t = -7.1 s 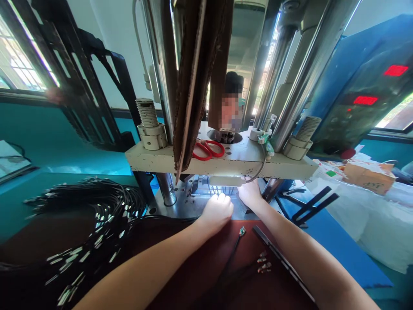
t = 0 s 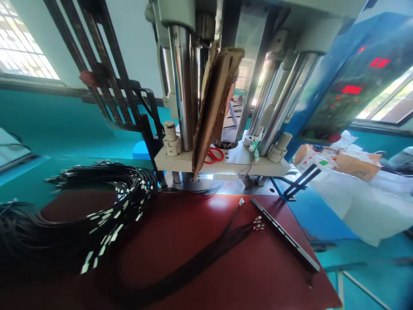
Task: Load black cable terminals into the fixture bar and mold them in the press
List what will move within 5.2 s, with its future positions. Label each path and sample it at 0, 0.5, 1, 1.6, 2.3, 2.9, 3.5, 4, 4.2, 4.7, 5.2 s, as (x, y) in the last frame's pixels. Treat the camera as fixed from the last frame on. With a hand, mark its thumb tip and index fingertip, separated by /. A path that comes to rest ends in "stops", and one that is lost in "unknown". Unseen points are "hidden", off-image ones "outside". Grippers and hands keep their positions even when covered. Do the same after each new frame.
dark metal fixture bar: (284, 234) (284, 234) (284, 234) (284, 234) (284, 234) (284, 234) (284, 234) (276, 228) (275, 231) (265, 232) (263, 233)
small bunch of black cables: (206, 255) (206, 255) (199, 251) (220, 246) (228, 250) (239, 261) (243, 259) (230, 245) (232, 248) (241, 260) (240, 257)

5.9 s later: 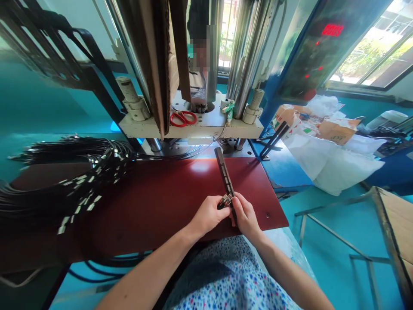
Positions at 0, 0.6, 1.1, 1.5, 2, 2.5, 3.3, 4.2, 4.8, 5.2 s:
small bunch of black cables: (219, 206) (219, 203) (218, 200) (206, 195) (211, 201) (210, 203) (210, 204) (205, 207) (208, 207) (208, 210)
left hand: (231, 209)/(230, 215) (230, 206)/(229, 208) (230, 204)/(230, 210) (220, 185)/(220, 190) (226, 198)/(224, 202) (226, 195)/(222, 201) (224, 191)/(224, 199) (216, 182)/(213, 186) (216, 181)/(216, 182) (221, 182)/(218, 188)
right hand: (233, 197)/(226, 198) (236, 196)/(230, 188) (232, 198)/(227, 187) (237, 198)/(233, 188) (235, 199)/(230, 189) (231, 199)/(227, 188) (236, 199)/(231, 188) stops

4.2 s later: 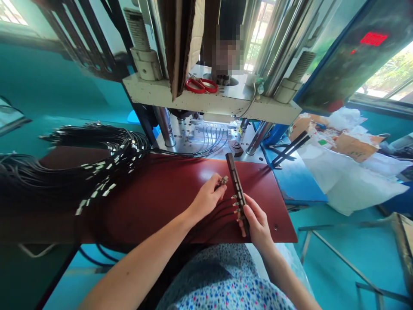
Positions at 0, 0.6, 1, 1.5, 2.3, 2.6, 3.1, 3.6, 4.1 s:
small bunch of black cables: (214, 209) (216, 210) (215, 214) (214, 216) (212, 215) (213, 215) (211, 217) (208, 217) (207, 217)
left hand: (228, 185)/(224, 189) (228, 185)/(227, 185) (233, 186)/(228, 192) (233, 188)/(230, 193) (224, 177)/(223, 186) stops

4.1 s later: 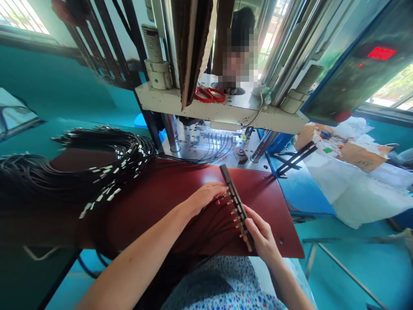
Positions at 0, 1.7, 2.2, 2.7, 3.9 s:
dark metal fixture bar: (237, 207) (227, 191) stops
small bunch of black cables: (210, 226) (206, 203) stops
small bunch of black cables: (200, 162) (194, 161) (193, 160) (199, 174) (222, 233)
left hand: (228, 188)/(221, 196) (209, 167)/(208, 158) (205, 162)/(207, 155) (212, 165)/(211, 159) (243, 225)/(243, 230)

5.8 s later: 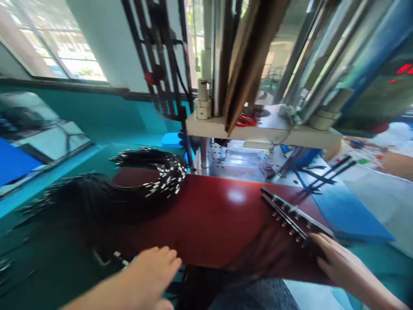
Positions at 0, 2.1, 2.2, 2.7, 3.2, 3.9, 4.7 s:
dark metal fixture bar: (292, 224) hidden (250, 158) hidden hidden hidden hidden
small bunch of black cables: (258, 250) (232, 190) (230, 192) (223, 200) stops

